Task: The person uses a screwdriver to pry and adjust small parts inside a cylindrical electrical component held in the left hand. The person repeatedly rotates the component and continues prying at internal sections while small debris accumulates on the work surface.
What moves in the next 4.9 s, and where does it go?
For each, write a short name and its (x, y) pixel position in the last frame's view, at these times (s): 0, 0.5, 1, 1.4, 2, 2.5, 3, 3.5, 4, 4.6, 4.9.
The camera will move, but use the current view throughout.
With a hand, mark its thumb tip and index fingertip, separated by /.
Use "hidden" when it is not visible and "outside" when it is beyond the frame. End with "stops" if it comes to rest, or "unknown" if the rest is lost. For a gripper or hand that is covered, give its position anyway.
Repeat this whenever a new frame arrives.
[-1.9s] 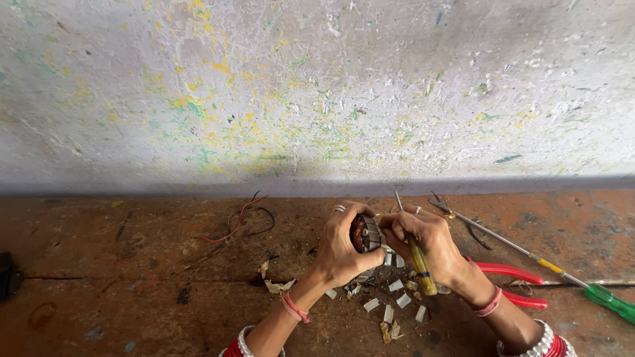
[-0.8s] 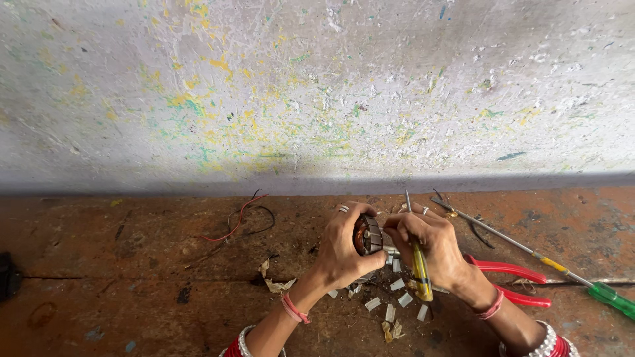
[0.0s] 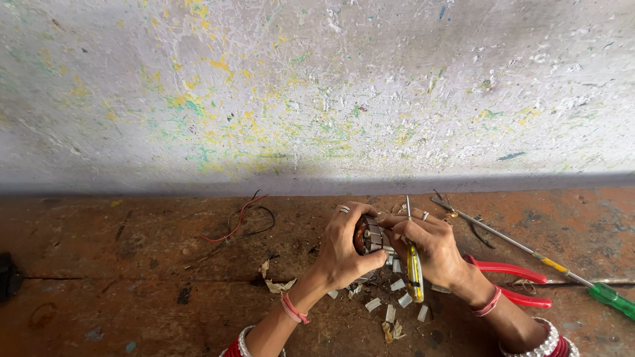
round motor stator with copper windings: (369, 238) (369, 239) (369, 238) (365, 248) (372, 268) (363, 263) (362, 252) (374, 246) (371, 242) stops
yellow-handled screwdriver: (413, 258) (409, 262) (407, 257) (452, 229) (437, 231) (445, 226) (438, 219) (454, 226) (434, 250) (431, 258) (421, 262)
left hand: (384, 259)/(373, 220) (384, 259)/(373, 221) (383, 258)/(373, 219) (378, 251)/(376, 226) (374, 253)/(372, 241) (361, 238)/(370, 237) (373, 240)/(370, 226) (383, 242)/(374, 216) (383, 237)/(372, 214) (382, 238)/(375, 220) (380, 238)/(374, 220)
right hand: (398, 242)/(399, 236) (390, 248)/(392, 236) (391, 243)/(400, 244) (433, 226)/(430, 226) (414, 223)/(416, 221) (421, 212)/(420, 208) (410, 213)/(413, 205) (428, 213)/(425, 219) (407, 233)/(407, 227) (406, 239)/(407, 238) (398, 239)/(399, 243)

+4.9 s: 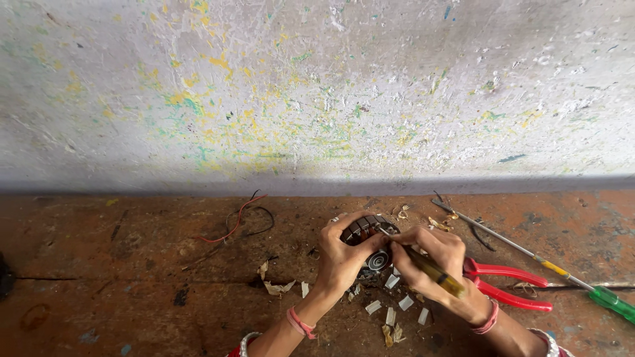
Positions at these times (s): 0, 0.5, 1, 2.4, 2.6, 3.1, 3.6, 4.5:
yellow-handled screwdriver: (424, 264) (431, 264) (421, 276) (438, 258) (433, 260) (419, 258) (435, 265) (433, 254)

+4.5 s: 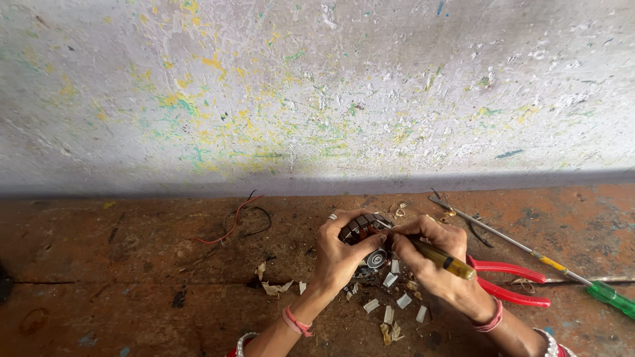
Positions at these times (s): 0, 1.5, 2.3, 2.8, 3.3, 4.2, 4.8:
round motor stator with copper windings: (369, 241) (368, 240) (369, 240) (369, 240) (369, 241) (377, 254) (363, 251)
yellow-handled screwdriver: (431, 253) (425, 258) (426, 256) (429, 257) (430, 251) (426, 223) (461, 217)
left hand: (381, 240)/(372, 221) (376, 235)/(373, 218) (371, 237)/(370, 219) (368, 232)/(371, 220) (370, 232)/(369, 214) (378, 249)/(367, 207) (357, 229)/(363, 220)
right hand: (407, 232)/(402, 235) (399, 241)/(396, 239) (402, 240)/(398, 235) (402, 242)/(400, 241) (400, 239)/(398, 236) (390, 224)/(390, 219) (430, 212)/(420, 225)

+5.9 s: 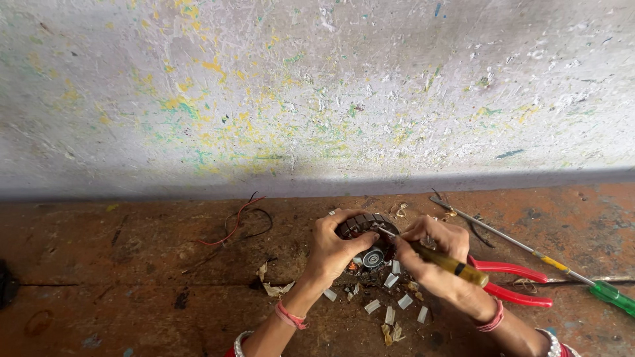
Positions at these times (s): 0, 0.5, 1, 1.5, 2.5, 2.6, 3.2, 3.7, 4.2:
yellow-handled screwdriver: (437, 259) (426, 265) (417, 267) (424, 266) (415, 268) (413, 267) (433, 236) (431, 260) (427, 253)
left hand: (371, 238)/(367, 218) (372, 238)/(369, 219) (370, 237)/(366, 218) (370, 237)/(369, 219) (371, 236)/(368, 216) (371, 236)/(368, 218) (374, 237)/(359, 213) (358, 225)/(366, 212) (370, 251)/(370, 217)
right hand: (406, 236)/(411, 242) (394, 242)/(407, 245) (388, 243)/(400, 249) (393, 240)/(404, 243) (383, 240)/(395, 243) (382, 242)/(394, 242) (401, 216)/(393, 216) (396, 234)/(389, 230) (401, 223)/(396, 226)

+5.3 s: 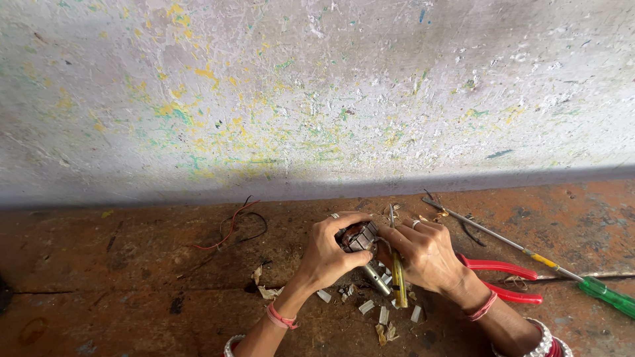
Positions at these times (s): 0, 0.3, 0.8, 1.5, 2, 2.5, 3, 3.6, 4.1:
round motor stator with copper windings: (358, 240) (358, 241) (359, 239) (340, 233) (350, 233) (357, 239) stops
yellow-handled screwdriver: (397, 268) (395, 271) (397, 276) (411, 246) (409, 237) (412, 248) (404, 252) (408, 241) (412, 247)
left hand: (367, 258)/(366, 222) (364, 258)/(364, 223) (365, 254)/(364, 220) (348, 238)/(345, 214) (362, 243)/(357, 222) (369, 252)/(361, 223) stops
right hand: (382, 245)/(382, 228) (381, 249)/(384, 235) (384, 249)/(384, 240) (382, 226)/(372, 219) (376, 231)/(371, 225) (381, 239)/(376, 232) (386, 236)/(384, 236) (380, 239)/(378, 243) (378, 241)/(377, 240)

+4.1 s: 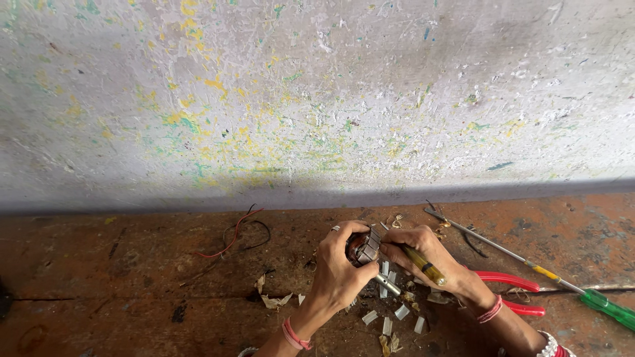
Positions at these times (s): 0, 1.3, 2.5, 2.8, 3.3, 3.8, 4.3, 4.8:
round motor stator with copper windings: (363, 250) (353, 248) (353, 283) (355, 291) (358, 281) (337, 270) (346, 250) (355, 250)
yellow-handled screwdriver: (417, 258) (394, 272) (428, 255) (437, 251) (448, 247) (403, 261) (452, 239) (423, 261)
left hand: (373, 263)/(365, 236) (368, 257)/(358, 234) (359, 286)/(377, 261) (359, 312)/(376, 272) (371, 302)/(373, 266) (340, 275)/(340, 252) (355, 243)/(345, 221) (364, 247)/(359, 229)
right hand: (383, 251)/(382, 250) (377, 250)/(376, 234) (396, 236)/(393, 238) (407, 225)/(399, 225) (422, 223)/(410, 221) (383, 250)/(363, 236) (421, 225)/(405, 223) (404, 246)/(405, 240)

